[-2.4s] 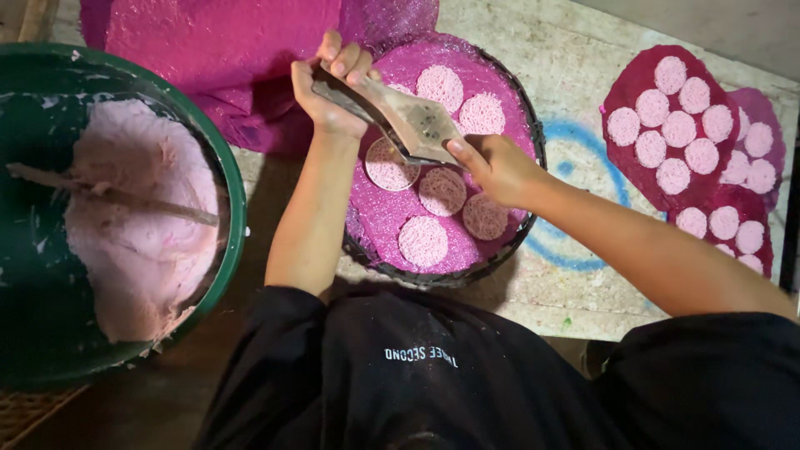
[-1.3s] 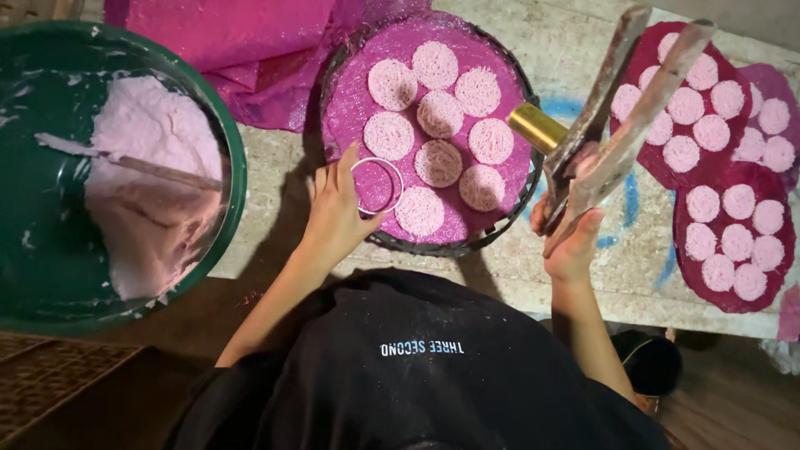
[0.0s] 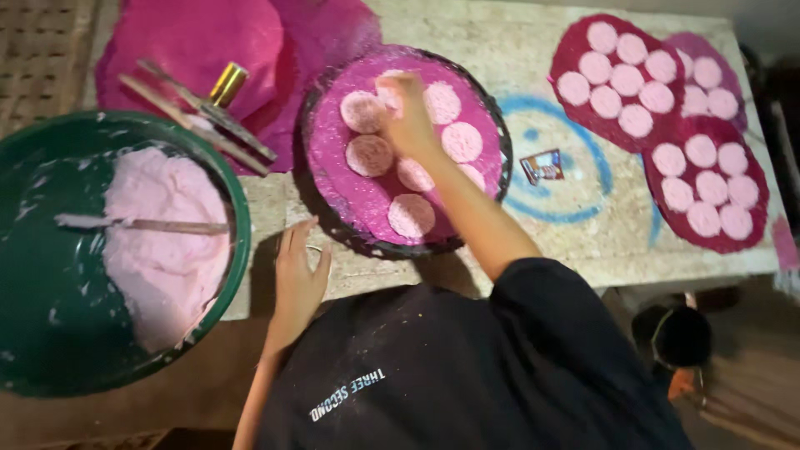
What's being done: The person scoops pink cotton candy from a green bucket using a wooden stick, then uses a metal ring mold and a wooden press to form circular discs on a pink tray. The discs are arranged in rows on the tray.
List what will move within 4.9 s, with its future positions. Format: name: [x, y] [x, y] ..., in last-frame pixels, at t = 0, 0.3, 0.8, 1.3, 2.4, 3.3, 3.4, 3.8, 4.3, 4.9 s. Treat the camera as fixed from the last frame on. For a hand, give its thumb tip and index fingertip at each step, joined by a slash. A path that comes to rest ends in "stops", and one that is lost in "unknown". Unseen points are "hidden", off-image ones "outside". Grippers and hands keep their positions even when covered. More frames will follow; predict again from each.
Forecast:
wooden press with brass nozzle: [206, 119] [206, 119] [206, 119] [206, 119] [206, 119] [206, 119] [206, 119] [204, 115] [316, 47] [567, 134]
white ring mold: [309, 261] [274, 263] [274, 263] [274, 263] [274, 263] [274, 263] [274, 263] [290, 268] [339, 213] [290, 106]
round magenta mesh sheet with nine discs: [402, 148] [402, 148] [418, 145] [415, 149] [666, 150] [610, 178] stops
left hand: [328, 247]/[316, 221] [361, 175]/[345, 148] [347, 149]/[333, 120] [339, 145]/[326, 138] [598, 118]/[613, 94] [258, 275]/[232, 259] [260, 278]/[231, 267] [271, 269]/[264, 271] [315, 206]/[304, 203] [323, 121]/[293, 65]
right hand: [377, 108]/[377, 82] [513, 137]/[521, 132] [505, 136]/[510, 134] [504, 132]/[508, 127] [756, 158]/[756, 157] [369, 121]/[369, 96] [324, 129]/[324, 100] [228, 148]/[242, 119] [332, 90]/[328, 83] [543, 204]/[542, 178]

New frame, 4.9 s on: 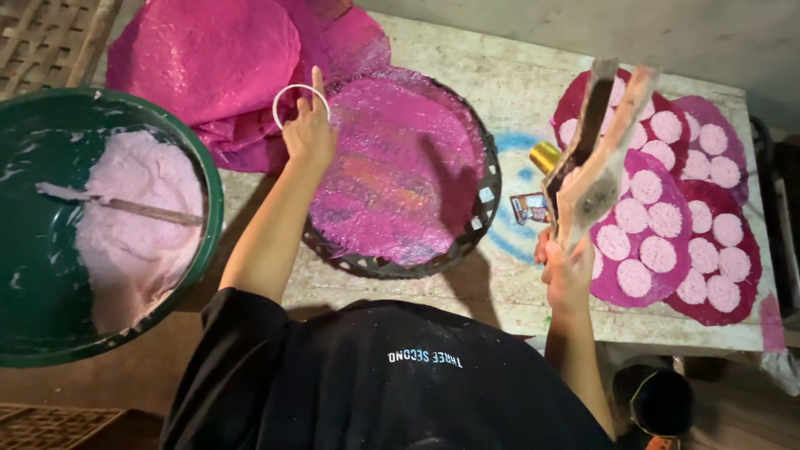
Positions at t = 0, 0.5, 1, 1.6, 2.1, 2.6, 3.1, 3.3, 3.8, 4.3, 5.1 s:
wooden press with brass nozzle: [584, 175] [592, 180] [603, 186] [581, 188] [487, 166] [407, 184] [371, 181] [380, 176] [370, 183] [385, 165] [317, 347]
white ring mold: [301, 110] [330, 99] [391, 29] [377, 225] [356, 191] [360, 197] [363, 203] stops
round magenta mesh sheet: [394, 169] [392, 167] [415, 75] [386, 158] stops
left hand: [333, 129]/[309, 69] [331, 102]/[333, 96] [364, 52]/[362, 35] [386, 240]/[397, 229] [365, 221]/[367, 212] [270, 130]/[316, 123] [246, 148]/[278, 156] [268, 146]/[294, 154] [254, 142]/[286, 155] [359, 191]/[380, 176] outside/[178, 397]
right hand: [550, 244]/[552, 215] [559, 240]/[563, 215] [564, 248]/[570, 221] [546, 245]/[546, 219] [492, 226]/[474, 207] [434, 180]/[437, 220] [393, 175]/[428, 206] [401, 168]/[436, 194] [394, 178]/[412, 200] [425, 209]/[440, 172] [287, 429]/[309, 368]

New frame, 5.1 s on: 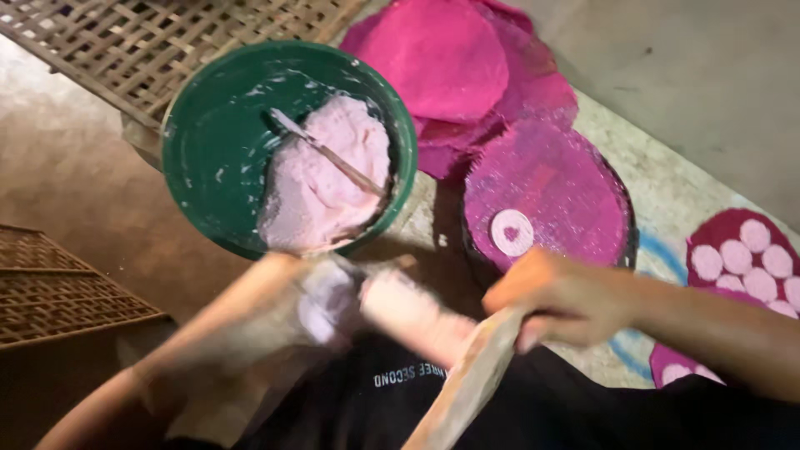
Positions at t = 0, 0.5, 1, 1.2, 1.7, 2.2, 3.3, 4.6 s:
wooden press with brass nozzle: [406, 325] [204, 168] [210, 199] [207, 193] [203, 173] [343, 178] [342, 129] [357, 130]
wooden scooping stick: [328, 153] [318, 150] [308, 147] [312, 159] [349, 223] [428, 156] [433, 126] hidden
left hand: [342, 328]/[358, 294] [256, 201]/[243, 181] [244, 204]/[226, 188] [245, 201]/[226, 184] [238, 189]/[216, 170] [361, 187]/[353, 142] [355, 123]/[339, 99] [374, 180]/[383, 148]
right hand: [516, 349]/[517, 317] [335, 136]/[330, 102] [341, 144]/[323, 138] [344, 177]/[311, 157] [398, 225]/[351, 218] [448, 161]/[443, 152] [469, 155]/[454, 115] [441, 129]/[420, 92]

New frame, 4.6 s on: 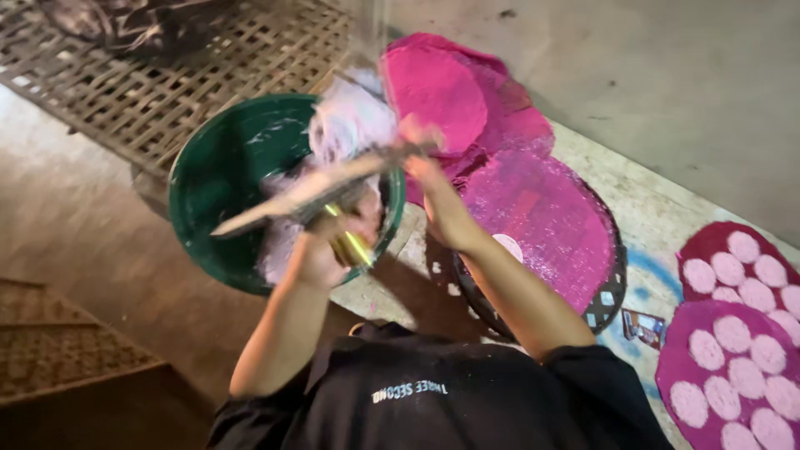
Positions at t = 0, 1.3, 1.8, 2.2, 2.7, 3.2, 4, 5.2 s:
wooden press with brass nozzle: [338, 175] [567, 261] [548, 247] [551, 250] [589, 258] [636, 301] [648, 301] [541, 235]
white ring mold: [505, 250] [505, 250] [505, 250] [505, 250] [517, 248] [539, 246] [584, 199] [584, 199]
round magenta mesh sheet: [538, 231] [538, 231] [538, 231] [538, 231] [538, 231] [538, 231] [525, 244] [527, 248]
left hand: [355, 221]/[363, 190] [515, 170]/[537, 177] [494, 163]/[506, 178] [492, 192]/[510, 209] [474, 267]/[493, 245] [489, 285]/[504, 232] [460, 248]/[453, 205] [470, 156]/[492, 174]
right hand: [416, 170]/[398, 136] [613, 286]/[569, 313] [582, 274]/[564, 311] [597, 274]/[566, 302] [622, 299]/[568, 295] [660, 345]/[591, 305] [668, 351]/[604, 309] [577, 251]/[564, 294]

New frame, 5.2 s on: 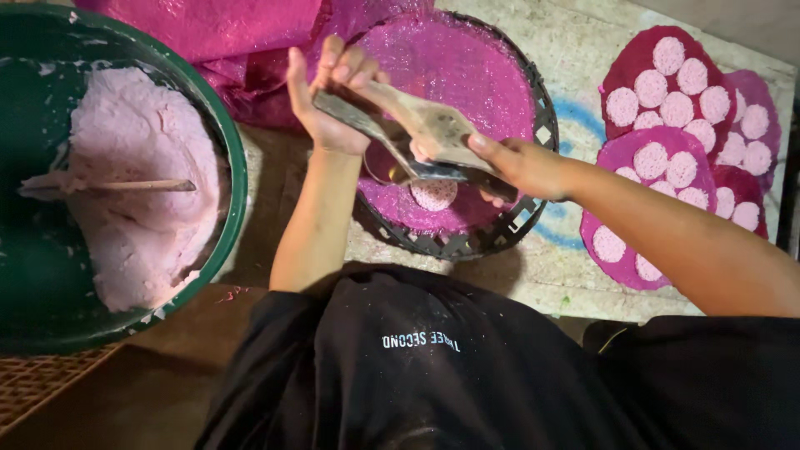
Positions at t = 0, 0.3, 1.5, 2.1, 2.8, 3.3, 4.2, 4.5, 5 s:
wooden press with brass nozzle: [425, 135] [399, 141] [398, 123] [491, 118] [590, 167] [451, 410] outside outside outside
wooden scooping stick: [110, 186] [110, 186] [110, 186] [110, 186] [110, 186] [110, 186] [53, 193] [35, 194] [60, 231]
left hand: [288, 54]/[329, 73] [264, 67]/[297, 86] [287, 49]/[308, 67] [390, 170]/[375, 104] [458, 177]/[466, 82] [427, 397]/[435, 366] [5, 377]/[26, 350] outside outside
right hand: [473, 141]/[475, 189] [441, 148]/[452, 186] [439, 131]/[461, 160] [533, 176]/[494, 180] [568, 239]/[547, 223] outside/[534, 379] outside [50, 212]/[26, 184] [31, 201]/[39, 191]

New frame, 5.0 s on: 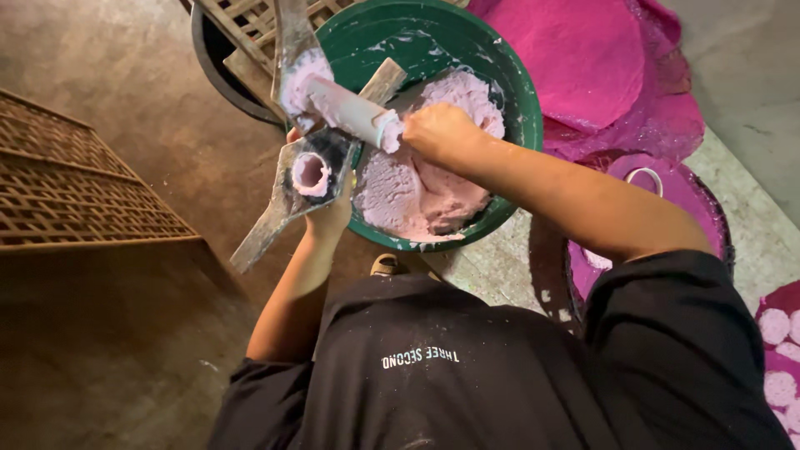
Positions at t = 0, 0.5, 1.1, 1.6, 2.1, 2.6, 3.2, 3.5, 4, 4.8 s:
wooden press with brass nozzle: [312, 156] [315, 147] [462, 193] [458, 174] [454, 174] [470, 160] [445, 125] [439, 116] [383, 85] [608, 330]
wooden scooping stick: [420, 167] [411, 197] [578, 198] [614, 227] [627, 206] [586, 204] [570, 164] [521, 189] [533, 170] [607, 181]
left hand: [347, 168]/[345, 158] [345, 157]/[343, 145] [475, 197]/[489, 145] [495, 201]/[497, 154] [479, 178]/[497, 122] [503, 171]/[501, 111] [478, 135]/[468, 105] [458, 123]/[452, 78] [423, 121]/[422, 84] [583, 346]/[598, 324]
right hand: [420, 137]/[425, 135] [440, 215]/[411, 196] [611, 210]/[591, 194] [646, 259]/[637, 241] [676, 255]/[663, 229] [606, 225]/[604, 212] [563, 207]/[559, 169] [527, 211]/[520, 176] [530, 201]/[515, 165] [660, 376]/[678, 367]

